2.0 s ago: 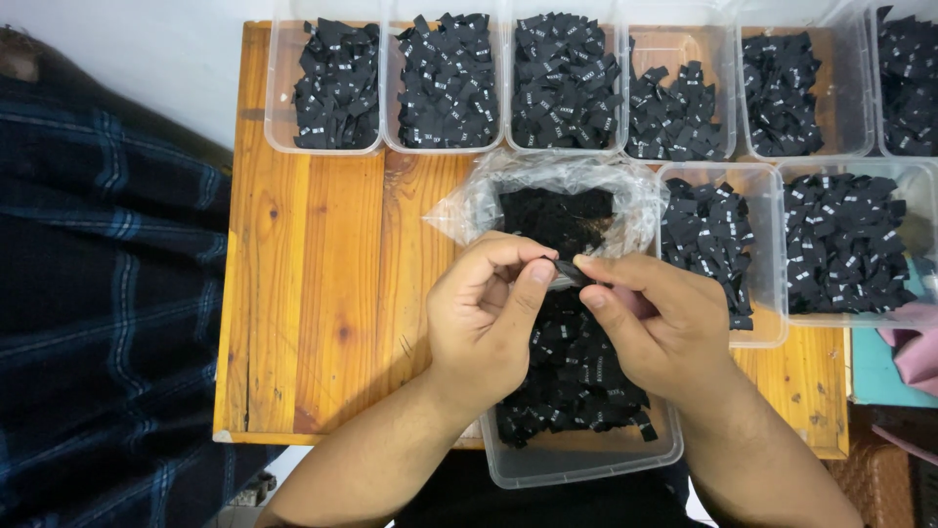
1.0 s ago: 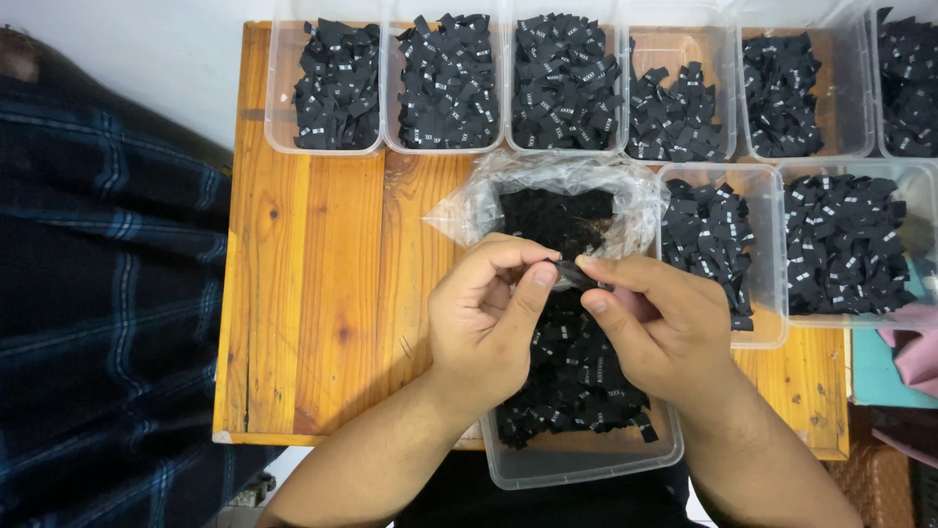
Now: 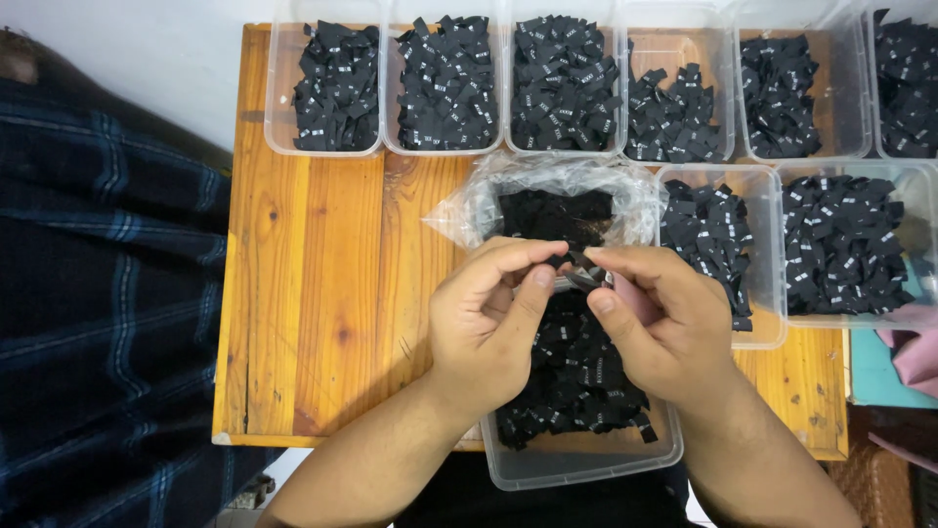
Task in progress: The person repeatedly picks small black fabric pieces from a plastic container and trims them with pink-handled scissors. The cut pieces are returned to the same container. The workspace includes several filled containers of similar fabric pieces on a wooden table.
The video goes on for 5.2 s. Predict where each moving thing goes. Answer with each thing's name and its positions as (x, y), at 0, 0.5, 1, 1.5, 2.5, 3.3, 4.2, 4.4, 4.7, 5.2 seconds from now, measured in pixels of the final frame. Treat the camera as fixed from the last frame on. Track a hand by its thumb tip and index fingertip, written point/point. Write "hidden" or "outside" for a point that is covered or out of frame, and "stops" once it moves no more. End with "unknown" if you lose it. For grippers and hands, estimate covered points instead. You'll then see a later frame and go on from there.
pink-handled thread snips: (611, 286) (611, 285) (613, 282) (613, 284) (759, 279) (744, 261) (803, 247) (784, 248) (767, 252) (673, 302)
small black fabric label: (561, 261) (562, 264) (562, 258) (560, 256) (586, 254) (583, 123) hidden hidden hidden hidden
small black fabric label: hidden hidden hidden hidden hidden hidden hidden hidden (514, 348) (540, 354)
left hand: (549, 268)/(561, 246) (550, 271)/(550, 230) (554, 271)/(550, 233) (549, 269)/(548, 235) (570, 274)/(562, 264) (571, 127)/(576, 112) (509, 367)/(535, 341) (507, 365)/(500, 358) (510, 359)/(503, 364) (533, 366)/(530, 361)
right hand: (594, 282)/(591, 253) (597, 282)/(594, 250) (601, 286)/(596, 251) (600, 287)/(593, 254) (724, 278)/(726, 252) (708, 242)/(721, 219) (768, 214)/(751, 198) (748, 215)/(732, 204) (733, 222)/(712, 210) (616, 288)/(608, 271)

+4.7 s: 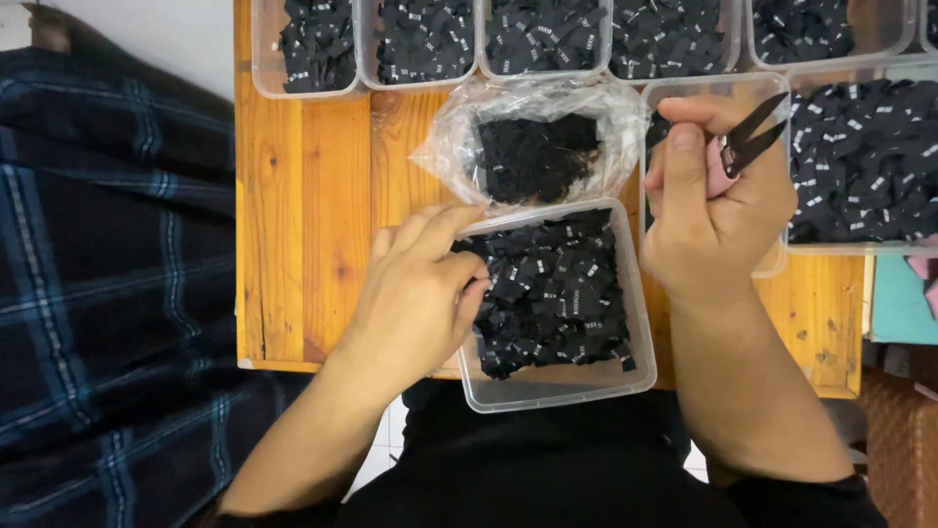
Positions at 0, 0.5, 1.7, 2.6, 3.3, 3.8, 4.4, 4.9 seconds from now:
pink-handled thread snips: (728, 155) (631, 217) (629, 213) (802, 92) (677, 191) (604, 248) (553, 263) (535, 261)
small black fabric label: (485, 276) (478, 267) (557, 215) (720, 89) outside hidden hidden hidden
left hand: (481, 286)/(474, 290) (471, 277)/(469, 274) (538, 227)/(546, 217) (470, 156)/(476, 138) (457, 154)/(459, 147) (371, 120)/(377, 114) (368, 114)/(371, 115) (369, 124)/(372, 126)
right hand: (691, 124)/(671, 113) (574, 207)/(567, 190) (570, 208)/(572, 206) (743, 81)/(739, 100) outside (550, 246)/(546, 239) (541, 278)/(523, 243) (529, 269)/(536, 261)

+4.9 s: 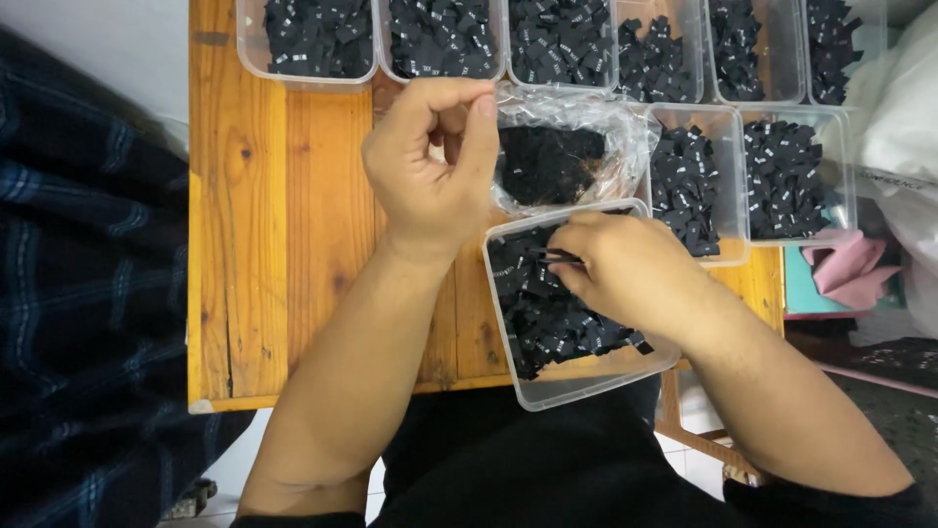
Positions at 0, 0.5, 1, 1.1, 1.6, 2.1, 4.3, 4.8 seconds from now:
pink-handled thread snips: (561, 257) (692, 271) (696, 281) (700, 267) (698, 254) (705, 243) (685, 272) (594, 273)
small black fabric label: (548, 257) (614, 242) (621, 239) (627, 241) (626, 243) (628, 235) hidden hidden
left hand: (484, 99)/(492, 100) (606, 232)/(616, 211) (610, 241)/(630, 201) (613, 242)/(630, 201) (612, 246)/(628, 204) (622, 255)/(640, 214) unknown
right hand: (557, 265)/(559, 258) (617, 256)/(616, 248) (611, 261)/(627, 246) (627, 253)/(649, 215) (637, 246)/(634, 233) (642, 228)/(644, 240) (647, 262)/(639, 236) (604, 284)/(604, 263)

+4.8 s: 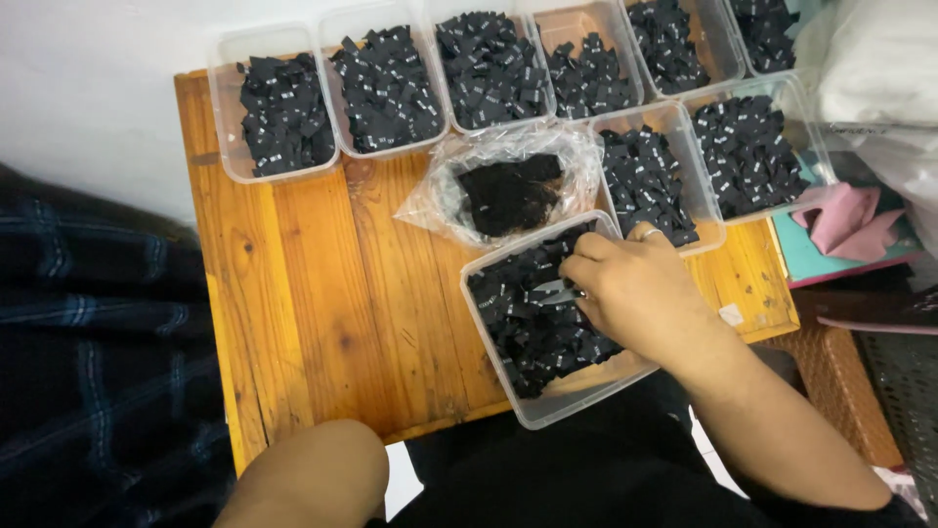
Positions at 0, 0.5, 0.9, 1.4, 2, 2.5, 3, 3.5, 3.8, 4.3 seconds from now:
pink-handled thread snips: (572, 290) (661, 247) (685, 270) (726, 254) (703, 266) (681, 279) (619, 299) (602, 308) (653, 297) (682, 276)
small black fabric label: (569, 285) (589, 253) (603, 272) (573, 207) (380, 115) hidden hidden hidden hidden hidden
small black fabric label: hidden hidden hidden hidden hidden hidden hidden hidden (599, 314) (606, 295)
right hand: (584, 299)/(577, 279) (597, 258)/(596, 242) (606, 277)/(607, 202) (655, 248)/(656, 200) (649, 264)/(640, 233) (634, 270)/(616, 255) (598, 312)/(592, 283) (603, 318)/(575, 283) (604, 314)/(587, 274) (612, 306)/(612, 261)

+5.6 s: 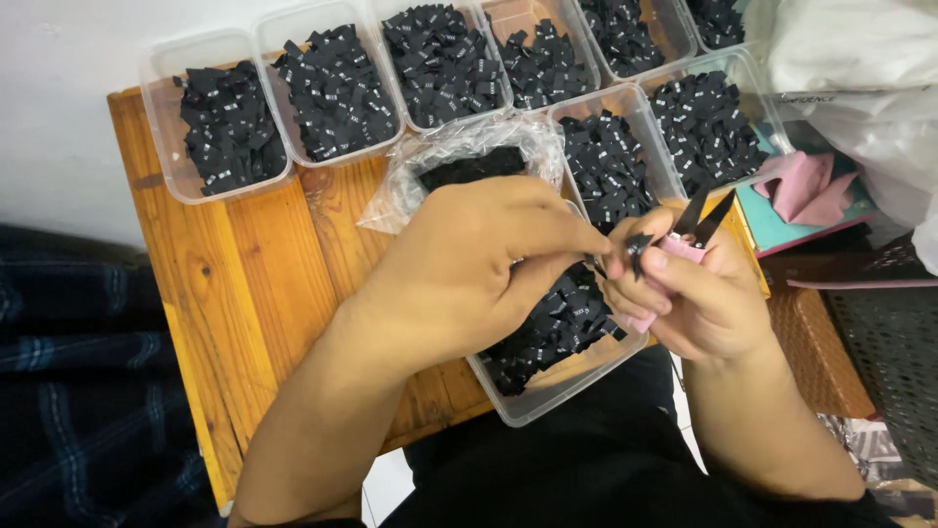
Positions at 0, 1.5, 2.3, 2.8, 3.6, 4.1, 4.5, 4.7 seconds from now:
pink-handled thread snips: (684, 245) (689, 263) (670, 256) (669, 252) (673, 241) (678, 244) (656, 267) (650, 256)
small black fabric label: (638, 249) (611, 257) (427, 81) hidden hidden hidden hidden hidden
left hand: (573, 242)/(615, 254) (622, 277)/(648, 225) (432, 98)/(430, 60) (452, 122)/(466, 77) (561, 296)/(559, 305) (565, 293)/(565, 291) (575, 281)/(580, 267) (567, 282)/(580, 245)
right hand: (649, 265)/(642, 243) (613, 275)/(629, 270) (612, 264)/(603, 246) (618, 258)/(600, 243) (627, 235)/(612, 222) (631, 238)/(613, 226) (595, 283)/(599, 258) (588, 270)/(594, 237)

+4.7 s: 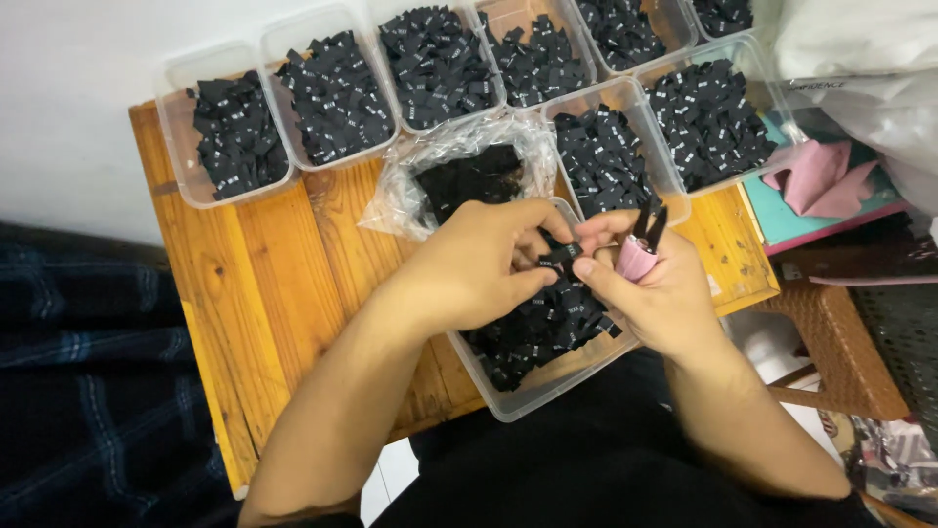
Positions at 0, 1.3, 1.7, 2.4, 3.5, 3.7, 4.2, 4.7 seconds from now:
pink-handled thread snips: (639, 251) (615, 254) (628, 252) (597, 233) (594, 279) (597, 272) (595, 259) (600, 259)
small black fabric label: (560, 258) (535, 271) (535, 274) (535, 267) (532, 252) (532, 247) (534, 243) (543, 252)
left hand: (551, 277)/(565, 241) (540, 289)/(549, 231) (543, 287)/(548, 258) (534, 281)/(521, 269) (539, 270)/(536, 234) (532, 262)/(536, 223) (532, 263)/(538, 218) (536, 265)/(546, 224)
right hand: (577, 265)/(583, 232) (559, 264)/(562, 242) (581, 240)/(578, 228) (564, 231)/(563, 223) (553, 256)/(533, 252) (555, 257)/(537, 241) (542, 259)/(540, 232) (545, 256)/(549, 246)

